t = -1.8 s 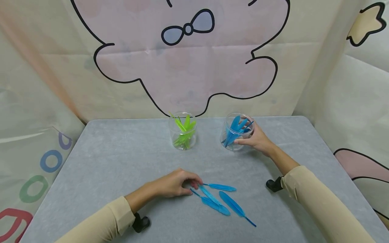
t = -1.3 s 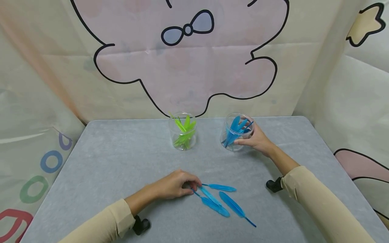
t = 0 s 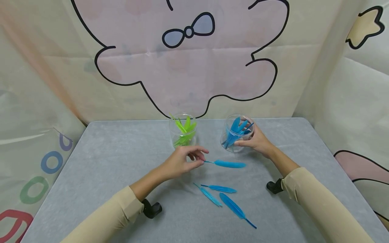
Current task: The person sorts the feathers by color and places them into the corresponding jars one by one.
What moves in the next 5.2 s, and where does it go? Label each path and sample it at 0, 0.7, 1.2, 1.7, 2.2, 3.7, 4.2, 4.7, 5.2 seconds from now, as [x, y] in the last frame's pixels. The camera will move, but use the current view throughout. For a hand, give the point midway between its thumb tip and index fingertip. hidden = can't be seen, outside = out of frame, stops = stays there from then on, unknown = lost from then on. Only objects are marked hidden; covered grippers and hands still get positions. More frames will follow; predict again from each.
broad blue feather: [227, 164] [231, 129] [235, 120] [237, 122] [240, 122] [241, 128] [241, 128] [240, 127] [240, 131]
left hand: [209, 159] [214, 128] [222, 118] [227, 113] [232, 111] [240, 119] [238, 117] stops

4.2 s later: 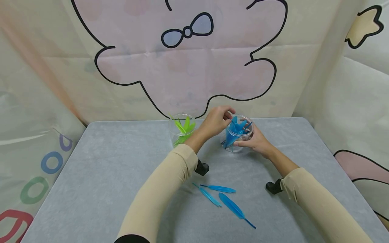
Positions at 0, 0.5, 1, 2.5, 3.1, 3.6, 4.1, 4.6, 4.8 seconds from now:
slim light blue feather: [208, 196] [208, 196] [208, 196] [208, 196] [208, 196] [209, 198] [211, 195] [213, 188] [214, 184]
left hand: [237, 117] [234, 117] [235, 119] [210, 179] [204, 185] [203, 185] [203, 185] [204, 179] [206, 171]

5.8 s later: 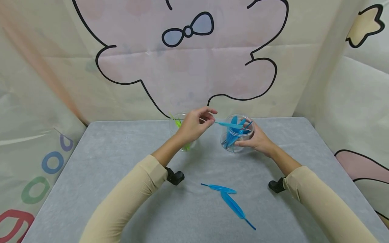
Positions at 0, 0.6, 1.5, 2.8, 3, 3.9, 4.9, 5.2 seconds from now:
slim light blue feather: [230, 125] [234, 125] [239, 130] hidden hidden hidden hidden hidden
small blue feather: [221, 188] [221, 188] [221, 188] [221, 188] [221, 188] [221, 188] [221, 188] [222, 180]
left hand: [219, 118] [226, 116] [236, 121] [232, 128] [226, 141] [211, 186] [210, 183] [210, 176]

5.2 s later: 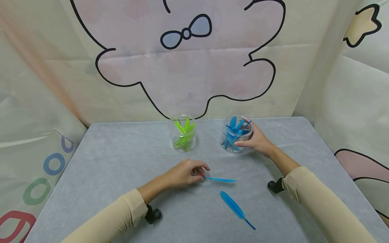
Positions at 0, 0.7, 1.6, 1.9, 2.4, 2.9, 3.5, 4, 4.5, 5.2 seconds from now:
small blue feather: [221, 180] [225, 148] [232, 123] [236, 122] [236, 127] [239, 130] [239, 132] hidden hidden hidden
left hand: [209, 176] [214, 146] [222, 120] [226, 119] [228, 122] [232, 122] [233, 123] [230, 137] [230, 176] [228, 192]

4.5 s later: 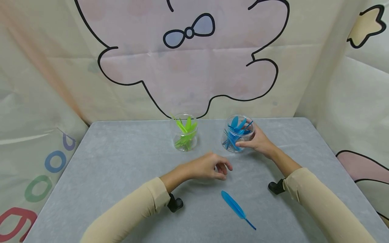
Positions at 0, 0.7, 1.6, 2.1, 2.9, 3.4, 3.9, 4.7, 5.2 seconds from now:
large blue feather: [236, 207] [236, 207] [235, 208] [232, 193] [234, 155] [234, 139] [236, 123] [234, 121] [238, 129]
left hand: [231, 176] [230, 192] [230, 192] [230, 176] [229, 140] [230, 123] [231, 110] [229, 108] [239, 117]

